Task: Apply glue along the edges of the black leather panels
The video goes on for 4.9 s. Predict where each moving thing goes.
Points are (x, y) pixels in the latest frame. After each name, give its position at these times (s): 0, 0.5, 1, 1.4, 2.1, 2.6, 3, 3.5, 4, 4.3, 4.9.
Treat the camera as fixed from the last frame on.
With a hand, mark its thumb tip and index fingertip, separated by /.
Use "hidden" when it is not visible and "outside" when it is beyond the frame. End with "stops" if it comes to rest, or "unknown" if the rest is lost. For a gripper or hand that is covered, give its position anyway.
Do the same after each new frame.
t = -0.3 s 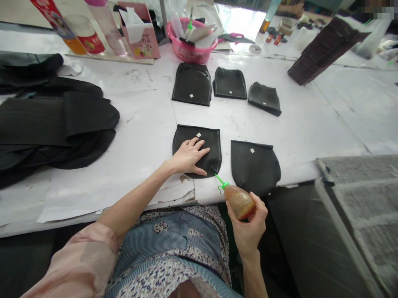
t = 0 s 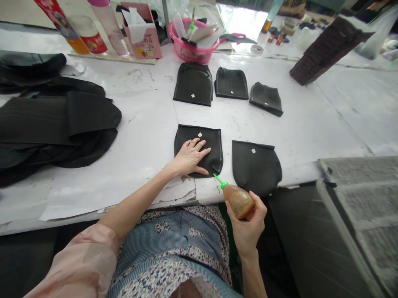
glue squeeze bottle with green nozzle: (238, 200) (235, 199) (235, 200) (236, 199) (233, 198) (228, 199) (220, 198) (218, 193) (219, 193) (231, 192) (254, 195)
left hand: (208, 174)/(210, 149) (211, 171)/(210, 148) (200, 176)/(202, 152) (204, 172)/(204, 151) (201, 170)/(203, 153) (196, 170)/(202, 154) (193, 167)/(202, 156) (194, 167)/(202, 155) (194, 167)/(202, 155) (195, 167)/(203, 155) (211, 163)/(208, 153)
right hand: (228, 202)/(251, 193) (226, 202)/(248, 192) (226, 203)/(248, 193) (226, 202)/(249, 192) (224, 200)/(247, 191) (219, 202)/(241, 191) (212, 202)/(232, 191) (209, 197)/(230, 186) (210, 196)/(231, 185) (228, 193)/(238, 185) (249, 196)/(264, 192)

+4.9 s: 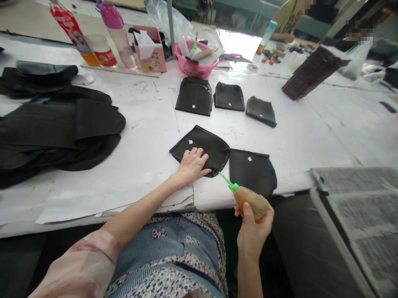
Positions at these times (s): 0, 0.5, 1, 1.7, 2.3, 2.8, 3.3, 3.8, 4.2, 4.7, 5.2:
glue squeeze bottle with green nozzle: (250, 201) (235, 199) (236, 201) (233, 201) (230, 201) (235, 201) (228, 200) (228, 200) (224, 200) (215, 198) (201, 194)
black leather panel: (201, 151) (201, 151) (200, 153) (196, 155) (192, 156) (199, 155) stops
right hand: (245, 201)/(259, 199) (226, 200)/(247, 193) (226, 199)/(247, 194) (223, 202)/(245, 197) (224, 201)/(246, 197) (227, 201)/(247, 196) (220, 200)/(240, 193) (219, 201)/(239, 194) (214, 201)/(235, 193) (206, 200)/(226, 190) (194, 197)/(212, 185)

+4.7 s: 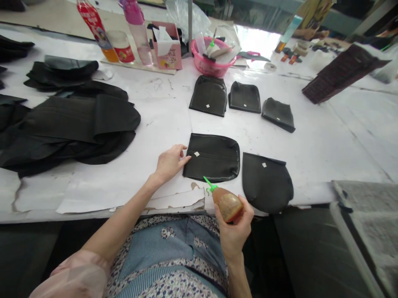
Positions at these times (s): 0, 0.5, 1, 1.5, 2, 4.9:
glue squeeze bottle with green nozzle: (227, 204) (213, 199) (208, 194) (242, 194) (298, 206) (287, 177)
black leather panel: (212, 158) (213, 158) (213, 158) (213, 158) (211, 162) (250, 99)
left hand: (189, 156)/(187, 150) (189, 158)/(188, 153) (188, 158)/(188, 153) (188, 157)/(187, 154) (189, 154)/(184, 159) (262, 145)/(261, 142)
right hand: (218, 205)/(239, 197) (205, 201)/(225, 190) (199, 197)/(219, 185) (248, 193)/(240, 188) (314, 207)/(296, 194) (293, 177)/(283, 175)

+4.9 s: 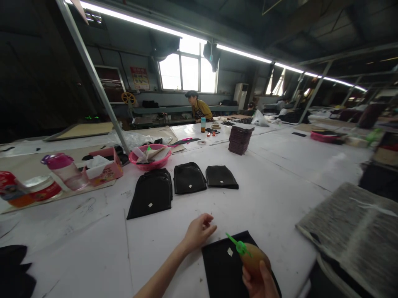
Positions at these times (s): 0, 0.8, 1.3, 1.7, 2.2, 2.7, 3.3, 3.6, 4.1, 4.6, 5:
glue squeeze bottle with green nozzle: (254, 259) (279, 281) (239, 274) (235, 275) (233, 274) (231, 275) (231, 275) (221, 273) (208, 275) (203, 276) (200, 277)
black leather panel: (230, 269) outside outside outside outside outside outside outside outside outside outside
left hand: (214, 225)/(213, 221) (187, 257)/(190, 254) unknown
right hand: (257, 259)/(251, 255) (287, 287)/(275, 271) (252, 276)/(239, 264) (246, 278)/(234, 266) (241, 275)/(234, 264) (240, 275)/(234, 264) (235, 273)/(229, 262) (221, 278)/(226, 265) (199, 286)/(218, 256) unknown

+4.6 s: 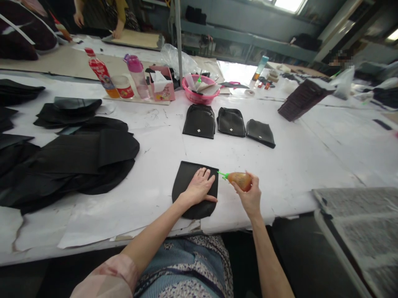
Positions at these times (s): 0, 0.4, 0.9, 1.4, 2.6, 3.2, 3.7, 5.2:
glue squeeze bottle with green nozzle: (240, 181) (238, 180) (239, 181) (239, 189) (240, 203) (241, 214) (241, 222) (241, 228)
left hand: (217, 202)/(213, 177) (217, 202)/(213, 177) (216, 202)/(213, 178) (217, 202)/(213, 178) (210, 212)/(210, 198) (210, 212)/(210, 199) (209, 210)/(209, 199) (208, 209)/(210, 199)

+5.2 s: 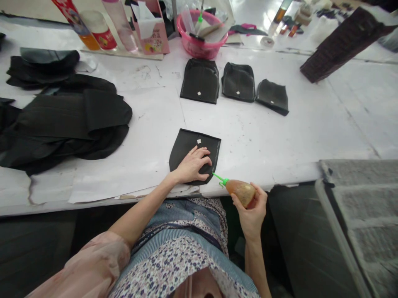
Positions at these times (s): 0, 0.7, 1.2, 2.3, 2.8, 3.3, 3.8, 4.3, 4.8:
glue squeeze bottle with green nozzle: (240, 192) (235, 198) (236, 199) (260, 199) (249, 194) (247, 197) (246, 196) (245, 196) (241, 198)
black leather panel: (195, 156) (195, 157) (195, 157) (203, 153) stops
left hand: (208, 176)/(210, 167) (207, 175)/(210, 166) (208, 175)/(210, 167) (219, 168)/(219, 156) (219, 167)/(220, 155) (219, 167)/(220, 154) (220, 167)/(220, 155) (221, 165)/(221, 153) (211, 171)/(214, 158)
right hand: (233, 194)/(251, 184) (229, 202)/(246, 190) (229, 203)/(245, 189) (256, 199)/(269, 195) (242, 194)/(261, 191) (236, 195)/(258, 191) (236, 196)/(258, 191) (235, 196)/(256, 191) (233, 199)/(253, 192)

